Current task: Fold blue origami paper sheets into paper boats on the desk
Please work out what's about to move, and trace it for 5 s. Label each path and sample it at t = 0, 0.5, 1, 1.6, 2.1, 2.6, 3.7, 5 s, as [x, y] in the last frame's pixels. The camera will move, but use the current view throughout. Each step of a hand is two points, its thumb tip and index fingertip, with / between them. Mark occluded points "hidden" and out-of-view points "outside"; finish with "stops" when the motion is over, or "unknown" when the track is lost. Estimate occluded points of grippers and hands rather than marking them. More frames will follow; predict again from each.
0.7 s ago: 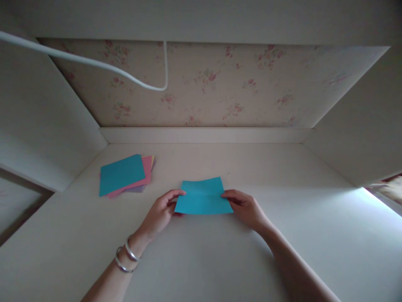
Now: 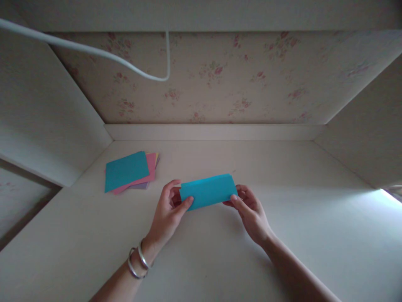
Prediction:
blue origami paper sheet: [209, 191] [212, 196] [214, 200] [215, 201] [214, 201] [212, 201] [213, 206] [220, 209]
left hand: [191, 197]/[181, 182] [196, 203]/[195, 194] [198, 204]/[198, 195] [196, 202]/[196, 194] [196, 202]/[197, 194] [194, 202]/[195, 194] [197, 204]/[194, 196] [199, 207]/[205, 201]
right hand: [232, 196]/[231, 192] [229, 194]/[226, 181] [228, 196]/[232, 183] [229, 197]/[233, 183] [228, 197]/[232, 184] [225, 197]/[228, 185] [228, 200]/[229, 192] [234, 195]/[234, 194]

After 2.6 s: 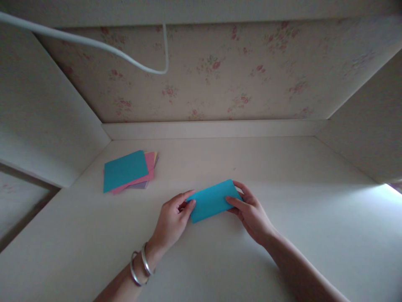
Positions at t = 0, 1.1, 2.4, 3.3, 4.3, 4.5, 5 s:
blue origami paper sheet: [213, 200] [214, 205] [221, 208] [220, 199] stops
left hand: [195, 201]/[196, 192] [198, 203]/[195, 194] [200, 206]/[206, 200] [197, 205]/[202, 198] [217, 222]/[210, 206] [210, 212]/[207, 206] [214, 214]/[212, 212]
right hand: [226, 195]/[229, 183] [230, 198]/[231, 190] [236, 192]/[235, 191] [226, 196]/[215, 203] [235, 196]/[233, 212] [233, 197]/[231, 214] [242, 192]/[234, 200]

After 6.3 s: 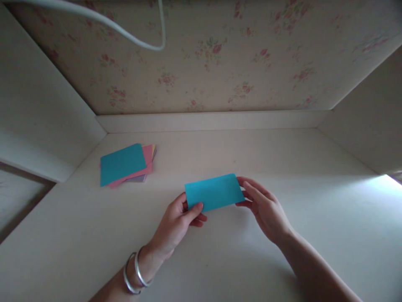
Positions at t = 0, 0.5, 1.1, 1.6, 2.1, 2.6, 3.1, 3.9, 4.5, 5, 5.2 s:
blue origami paper sheet: [214, 193] [207, 189] [213, 190] [216, 199] [214, 197] [215, 199] [221, 186] [215, 199] [220, 195] stops
left hand: [206, 203]/[203, 199] [182, 183]/[197, 188] [188, 192]/[190, 187] [196, 202]/[193, 191] [191, 206]/[189, 188] [192, 191]/[186, 179] [203, 204]/[199, 185] [203, 209]/[211, 209] [211, 211]/[214, 209] [213, 208]/[214, 212] [214, 209]/[212, 216]
right hand: [244, 182]/[237, 179] [236, 195]/[232, 186] [240, 202]/[239, 203] [237, 192]/[233, 183] [236, 200]/[231, 182] [239, 192]/[240, 178] [241, 196]/[235, 193] [244, 213]/[230, 198] [231, 202]/[228, 212] [232, 199]/[228, 210] [232, 197]/[233, 207]

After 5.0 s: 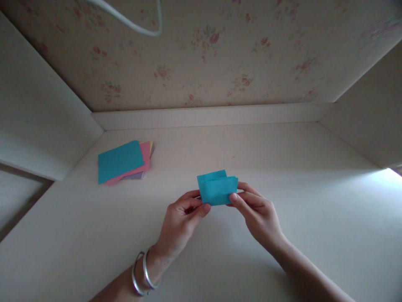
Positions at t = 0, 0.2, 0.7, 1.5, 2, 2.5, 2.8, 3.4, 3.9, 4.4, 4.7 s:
blue origami paper sheet: [217, 189] [218, 190] [216, 192] [217, 193] [218, 193] [218, 195] [218, 195] [215, 191] [216, 195] [213, 188] [220, 196]
left hand: [211, 205]/[212, 209] [212, 206]/[210, 213] [213, 207]/[199, 211] [218, 210]/[216, 210] [219, 211]/[218, 217] [218, 208]/[218, 217] [219, 210]/[215, 218] [218, 209]/[214, 217] [216, 210]/[212, 213] [207, 205]/[193, 181] [208, 212]/[211, 199]
right hand: [231, 195]/[226, 206] [230, 193]/[231, 203] [229, 194]/[234, 195] [228, 190]/[234, 192] [229, 189]/[235, 192] [229, 188]/[235, 193] [229, 189]/[236, 193] [214, 201]/[211, 227] [229, 191]/[221, 183] [224, 197]/[221, 179] [234, 202]/[233, 204]

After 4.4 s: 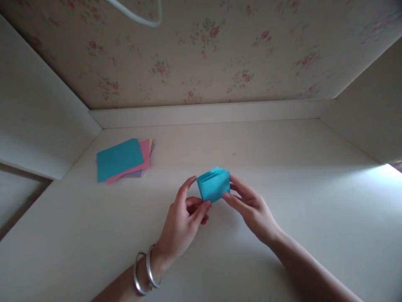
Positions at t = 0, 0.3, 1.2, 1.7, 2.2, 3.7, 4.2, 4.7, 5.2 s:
blue origami paper sheet: [214, 185] [221, 193] [217, 202] [213, 196] [211, 192] stops
left hand: [208, 202]/[194, 178] [208, 209]/[211, 196] [211, 216]/[217, 213] [211, 212]/[215, 212] [212, 207]/[214, 210] [209, 206]/[216, 202] [217, 216]/[216, 203] stops
right hand: [224, 194]/[222, 176] [235, 199]/[233, 200] [238, 221]/[228, 216] [232, 214]/[225, 214] [227, 196]/[230, 200] [227, 194]/[229, 197] [228, 193]/[230, 196] [227, 196]/[224, 192] [226, 195]/[226, 189]

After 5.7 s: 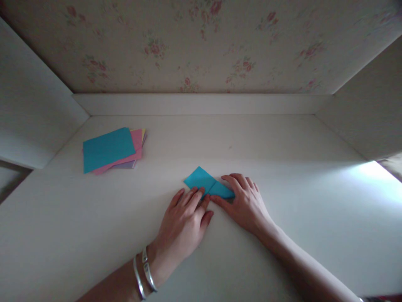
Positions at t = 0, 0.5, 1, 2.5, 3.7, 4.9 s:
blue origami paper sheet: [207, 183] [206, 183] [205, 183] [205, 185] [206, 185] [207, 199]
left hand: [210, 211]/[211, 198] [208, 210]/[211, 198] [210, 211]/[214, 198] [206, 207]/[211, 199] [209, 208]/[212, 202] [193, 186]/[196, 183]
right hand: [214, 196]/[221, 179] [218, 189]/[223, 179] [218, 187]/[221, 182] [219, 183]/[222, 188] [233, 184]/[242, 171] [215, 223]/[207, 216]

